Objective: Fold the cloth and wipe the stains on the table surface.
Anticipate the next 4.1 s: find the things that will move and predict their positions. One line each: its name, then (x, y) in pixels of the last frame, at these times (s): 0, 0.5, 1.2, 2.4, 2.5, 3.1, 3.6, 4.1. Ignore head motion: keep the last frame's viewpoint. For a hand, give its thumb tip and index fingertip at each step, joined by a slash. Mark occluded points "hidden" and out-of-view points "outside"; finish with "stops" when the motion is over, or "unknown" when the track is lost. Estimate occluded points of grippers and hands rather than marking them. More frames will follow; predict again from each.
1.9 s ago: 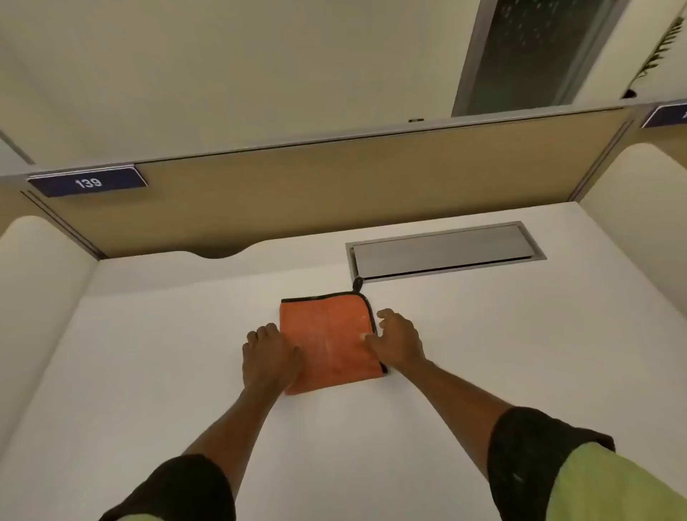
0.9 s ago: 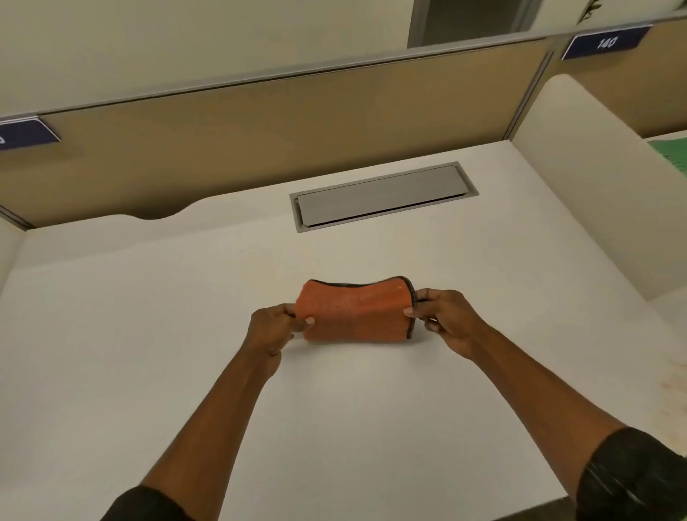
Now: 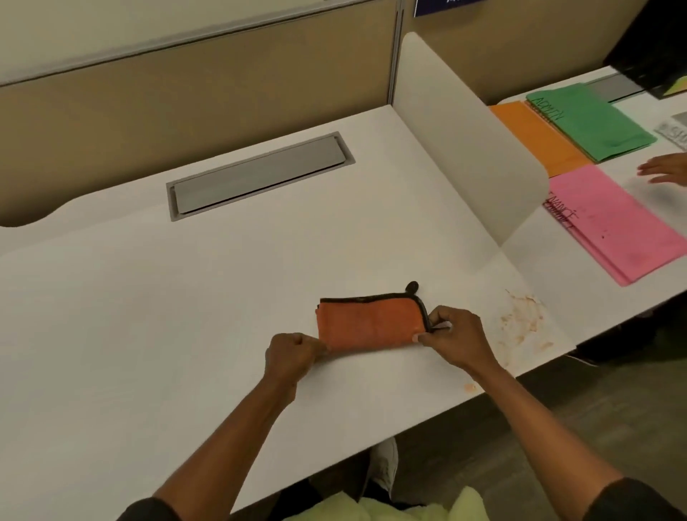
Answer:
orange cloth with black trim: (371, 323) (368, 332) (398, 328) (444, 349) (459, 326) (480, 317) (469, 315) (436, 306)
left hand: (327, 348)/(323, 348) (338, 338)/(329, 340) (354, 351)/(342, 315) (382, 361)/(373, 325) (391, 364)/(380, 326) stops
right hand: (412, 337)/(425, 332) (393, 341)/(388, 308) (391, 356)/(405, 320) (442, 390)/(449, 340) (452, 365)/(462, 321) (478, 353)/(482, 311) (467, 350)/(470, 307) (419, 337)/(426, 295)

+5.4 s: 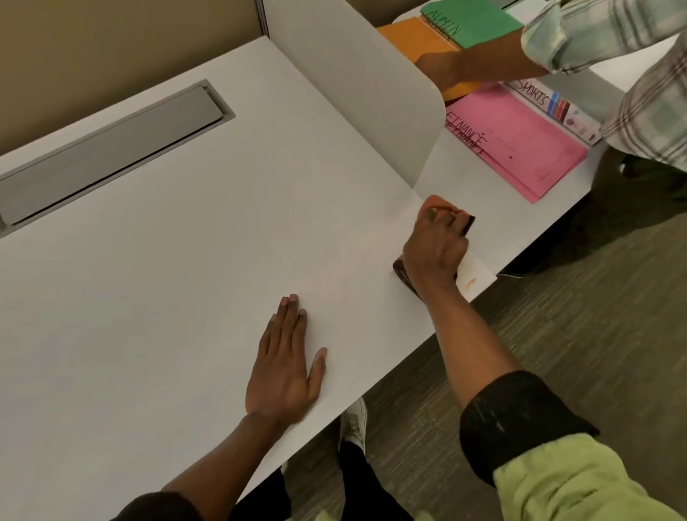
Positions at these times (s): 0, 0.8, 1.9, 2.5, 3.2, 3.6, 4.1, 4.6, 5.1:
orange cloth with black trim: (438, 223) (434, 238) (407, 273) (419, 278) (423, 271) (417, 268) (426, 308) (395, 315) (360, 320)
right hand: (424, 241)/(442, 222) (415, 252)/(430, 239) (389, 291)/(401, 267) (403, 314)/(415, 272) (421, 317)/(411, 272) (422, 311)/(405, 272) (417, 337)/(419, 308) (389, 345)/(385, 313) (373, 360)/(356, 322)

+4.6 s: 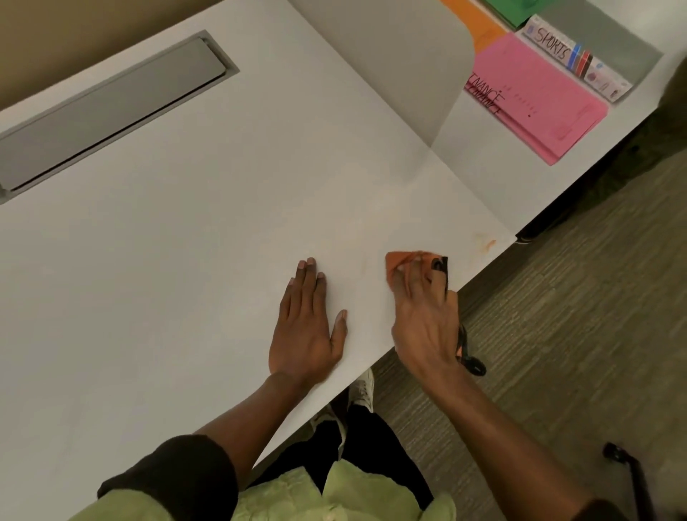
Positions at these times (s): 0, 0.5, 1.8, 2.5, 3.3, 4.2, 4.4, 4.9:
orange cloth with black trim: (416, 276) (381, 281) (458, 224) (459, 258) (499, 235) (451, 288) (488, 238) (446, 255)
left hand: (340, 306)/(315, 269) (340, 306)/(315, 269) (336, 305)/(314, 268) (394, 289)/(390, 255) stops
right hand: (411, 305)/(405, 275) (395, 320)/(375, 284) (450, 257)/(448, 222) (437, 278)/(455, 245) (473, 257)/(493, 230) (436, 320)/(444, 282) (477, 265)/(483, 233) (453, 288)/(441, 254)

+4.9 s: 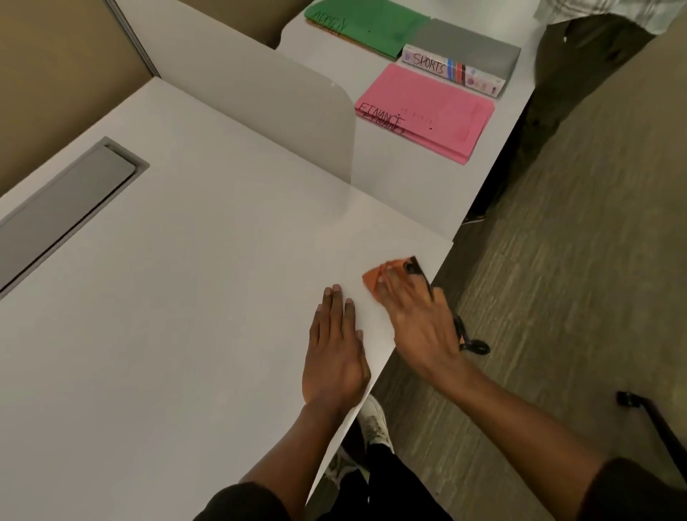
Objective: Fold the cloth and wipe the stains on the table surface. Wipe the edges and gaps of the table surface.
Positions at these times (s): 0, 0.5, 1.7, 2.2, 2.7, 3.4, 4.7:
orange cloth with black trim: (392, 281) (357, 257) (418, 319) (424, 319) (403, 391) (436, 316) (448, 282)
left hand: (355, 329)/(343, 297) (357, 331)/(344, 298) (357, 331)/(344, 298) (359, 330)/(348, 300) (390, 300)/(370, 274) (400, 285)/(389, 265) (399, 285)/(391, 265)
right hand: (407, 312)/(389, 281) (369, 285)/(344, 254) (398, 364)/(410, 310) (416, 336)/(434, 302) (402, 398)/(404, 363) (438, 328)/(439, 297) (442, 295)/(451, 265)

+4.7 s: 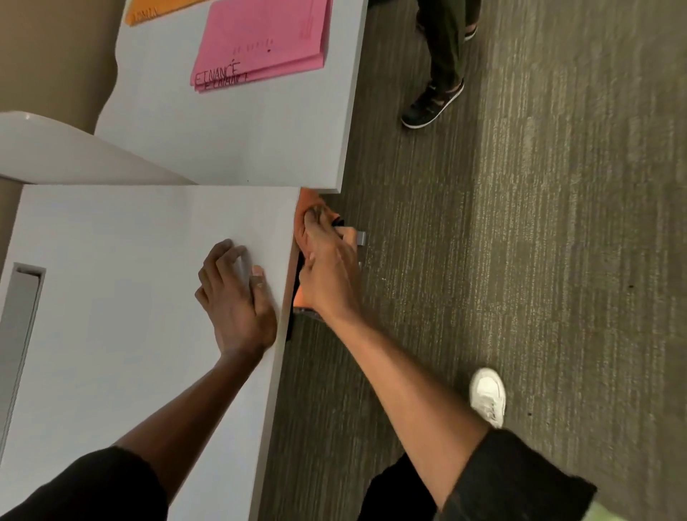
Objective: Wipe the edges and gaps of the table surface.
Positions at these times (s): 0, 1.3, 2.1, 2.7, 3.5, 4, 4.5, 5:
orange cloth with black trim: (313, 236) (297, 277) (309, 244) (375, 176) (300, 179) (253, 183) (301, 182) (277, 181)
left hand: (255, 272)/(243, 252) (258, 270)/(245, 256) (256, 270)/(246, 254) (251, 213)/(239, 227) (251, 211)/(228, 234) (250, 218)/(229, 233) (257, 224)/(231, 233) (257, 220)/(232, 232)
right hand: (311, 255)/(308, 214) (303, 296)/(300, 242) (314, 247)/(307, 198) (379, 174)/(339, 151) (313, 184)/(268, 165) (253, 171)/(214, 169) (302, 173)/(262, 166) (276, 170)/(240, 166)

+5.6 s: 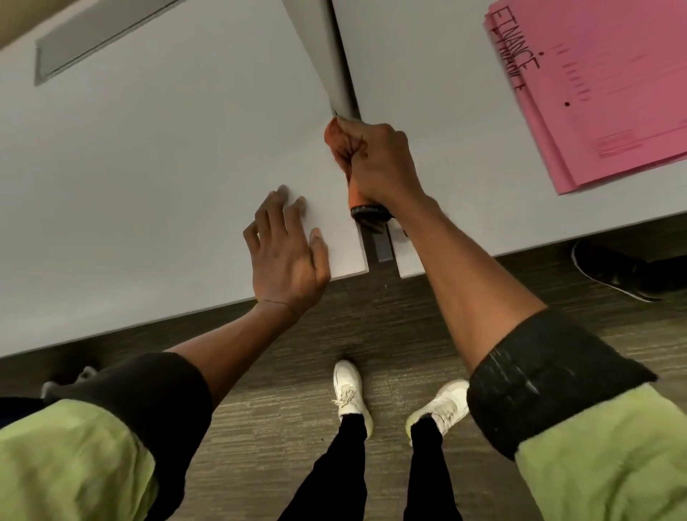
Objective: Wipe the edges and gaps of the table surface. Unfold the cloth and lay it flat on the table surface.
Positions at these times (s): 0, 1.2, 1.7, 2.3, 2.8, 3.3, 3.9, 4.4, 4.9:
orange cloth with black trim: (350, 172) (371, 254) (355, 347) (207, 373) (30, 355) outside outside outside outside
left hand: (318, 234)/(300, 207) (317, 234)/(298, 207) (313, 236)/(295, 201) (181, 332)/(183, 307) (4, 341)/outside outside outside outside outside
right hand: (367, 158)/(346, 122) (380, 246)/(369, 202) (357, 338)/(361, 280) (197, 376)/(192, 303) (75, 356)/(64, 278) (63, 310)/(42, 273) outside outside outside

